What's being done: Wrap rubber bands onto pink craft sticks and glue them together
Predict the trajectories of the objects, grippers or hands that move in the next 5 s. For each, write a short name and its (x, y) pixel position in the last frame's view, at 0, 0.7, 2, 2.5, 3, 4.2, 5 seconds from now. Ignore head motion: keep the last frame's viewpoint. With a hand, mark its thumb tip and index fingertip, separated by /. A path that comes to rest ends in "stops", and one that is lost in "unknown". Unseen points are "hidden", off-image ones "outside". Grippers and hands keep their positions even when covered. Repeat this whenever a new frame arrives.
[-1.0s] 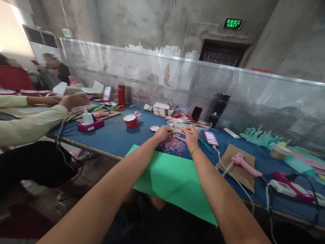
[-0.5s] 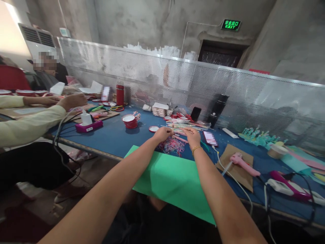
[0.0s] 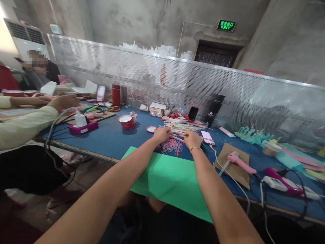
thin pink craft stick: (178, 134) (177, 134) (174, 131) (175, 130) (177, 128) (175, 125) (179, 125)
left hand: (171, 132)/(169, 135) (169, 132)/(170, 136) (167, 130)/(167, 132) (167, 126)/(170, 129) (172, 131)/(172, 135) (172, 125)/(170, 128) (171, 133)/(169, 137)
right hand: (186, 137)/(183, 137) (183, 136)/(180, 136) (181, 133)/(178, 134) (178, 133)/(179, 134) (179, 128)/(180, 128) (177, 127)/(179, 124) (188, 120)/(185, 119)

